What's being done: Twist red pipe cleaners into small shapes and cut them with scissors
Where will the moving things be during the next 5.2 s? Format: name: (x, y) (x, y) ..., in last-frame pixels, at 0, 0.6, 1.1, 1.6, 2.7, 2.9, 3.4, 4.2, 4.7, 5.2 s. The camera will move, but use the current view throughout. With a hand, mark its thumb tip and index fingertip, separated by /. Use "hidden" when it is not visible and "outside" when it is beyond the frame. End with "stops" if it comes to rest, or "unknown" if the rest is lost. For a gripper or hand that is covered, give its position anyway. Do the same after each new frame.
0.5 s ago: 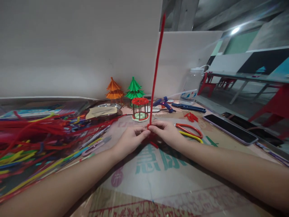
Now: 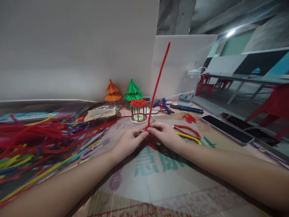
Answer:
long red pipe cleaner: (157, 84) (156, 89) (154, 93) (153, 91) (149, 82) (143, 91) (151, 99) (154, 95) (156, 86) (173, 73)

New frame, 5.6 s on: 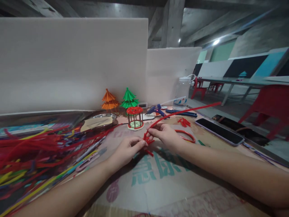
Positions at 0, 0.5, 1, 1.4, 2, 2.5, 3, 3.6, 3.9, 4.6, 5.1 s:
long red pipe cleaner: (178, 113) (158, 103) (157, 99) (150, 105) (151, 112) (155, 104) (155, 93) (149, 97) (158, 102) (157, 96) (145, 93)
short red pipe cleaner piece: hidden hidden hidden hidden hidden hidden hidden hidden (133, 140) (142, 136) (144, 138)
left hand: (148, 142)/(148, 148) (147, 142)/(148, 149) (143, 137)/(148, 148) (146, 140)/(149, 149) (148, 145)/(148, 145) (147, 145)/(149, 144) (148, 142)/(148, 147) (144, 140)/(143, 145) (135, 137)/(130, 142) (143, 139)/(144, 140) (145, 140)/(144, 143)
right hand: (147, 129)/(148, 130) (143, 138)/(146, 139) (144, 137)/(147, 139) (143, 137)/(146, 139) (143, 137)/(147, 139) (144, 136)/(147, 138) (144, 138)/(146, 141) (145, 135)/(147, 138) (146, 132)/(149, 135) (147, 131)/(150, 134) (144, 137)/(145, 139)

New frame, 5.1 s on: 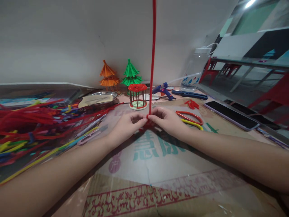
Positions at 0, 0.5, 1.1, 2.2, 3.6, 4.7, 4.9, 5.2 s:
long red pipe cleaner: (153, 60) (131, 60) (120, 61) (151, 75) (151, 68) (154, 64) stops
left hand: (149, 120)/(148, 122) (149, 121)/(149, 123) (149, 122)/(149, 124) (150, 123)/(151, 126) stops

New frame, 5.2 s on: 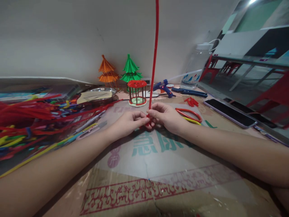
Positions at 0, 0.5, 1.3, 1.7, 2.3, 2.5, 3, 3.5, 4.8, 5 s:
long red pipe cleaner: (155, 59) (156, 58) (157, 58) (141, 74) (142, 74) (140, 61) (144, 64) (147, 71) (145, 77) (144, 91)
scissors with red and yellow handles: (186, 116) (186, 116) (186, 116) (186, 116) (179, 115) (183, 112) (181, 121) (181, 121) (180, 123) (180, 123)
left hand: (151, 119)/(150, 124) (152, 120)/(151, 123) (152, 121)/(150, 124) (150, 119)/(147, 121) stops
right hand: (147, 111)/(151, 112) (147, 111)/(151, 112) (147, 111)/(151, 113) (158, 110)/(153, 107) (177, 115)/(173, 111) (178, 116)/(172, 110) (176, 128)/(170, 121) (176, 129)/(170, 126) (173, 130)/(172, 127) (173, 130)/(172, 128)

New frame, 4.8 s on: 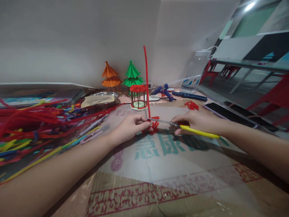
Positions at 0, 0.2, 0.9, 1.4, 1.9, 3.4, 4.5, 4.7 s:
long red pipe cleaner: (147, 83) (146, 96) (150, 105) (150, 105) (148, 103) (132, 70) (158, 76) (155, 76)
scissors with red and yellow handles: (182, 127) (181, 127) (177, 125) (186, 122) stops
left hand: (152, 124)/(149, 127) (152, 123)/(148, 126) (141, 112)/(142, 109) (144, 115)/(145, 112) (145, 115)/(145, 118) (151, 122)/(151, 125) (150, 119)/(151, 123) (151, 121)/(152, 123)
right hand: (175, 134)/(173, 131) (174, 134)/(174, 131) (176, 130)/(171, 123) (162, 114)/(166, 117) (151, 110)/(154, 111) (147, 114)/(147, 116) (148, 115)/(149, 117) (148, 116)/(150, 118)

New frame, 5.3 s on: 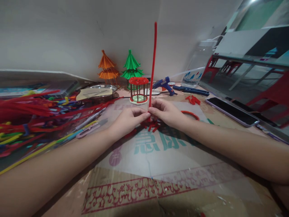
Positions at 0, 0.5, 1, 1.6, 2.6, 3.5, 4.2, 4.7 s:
long red pipe cleaner: (154, 66) (154, 69) (153, 67) (152, 68) (153, 61) (148, 79) (142, 71) (149, 72)
scissors with red and yellow handles: (188, 116) (188, 116) (188, 116) (188, 116) (188, 116) (188, 116) (176, 119) (185, 113)
left hand: (151, 115)/(151, 118) (151, 114)/(151, 118) (151, 114)/(151, 118) (152, 115)/(151, 119) (153, 116)/(151, 118) (152, 116)/(150, 119) (149, 112)/(146, 115) (149, 115)/(148, 118)
right hand: (147, 109)/(151, 110) (147, 109)/(151, 110) (147, 109)/(151, 110) (147, 110)/(151, 110) (147, 109)/(150, 111) (160, 110)/(158, 108) (176, 120)/(173, 118) (181, 120)/(172, 110)

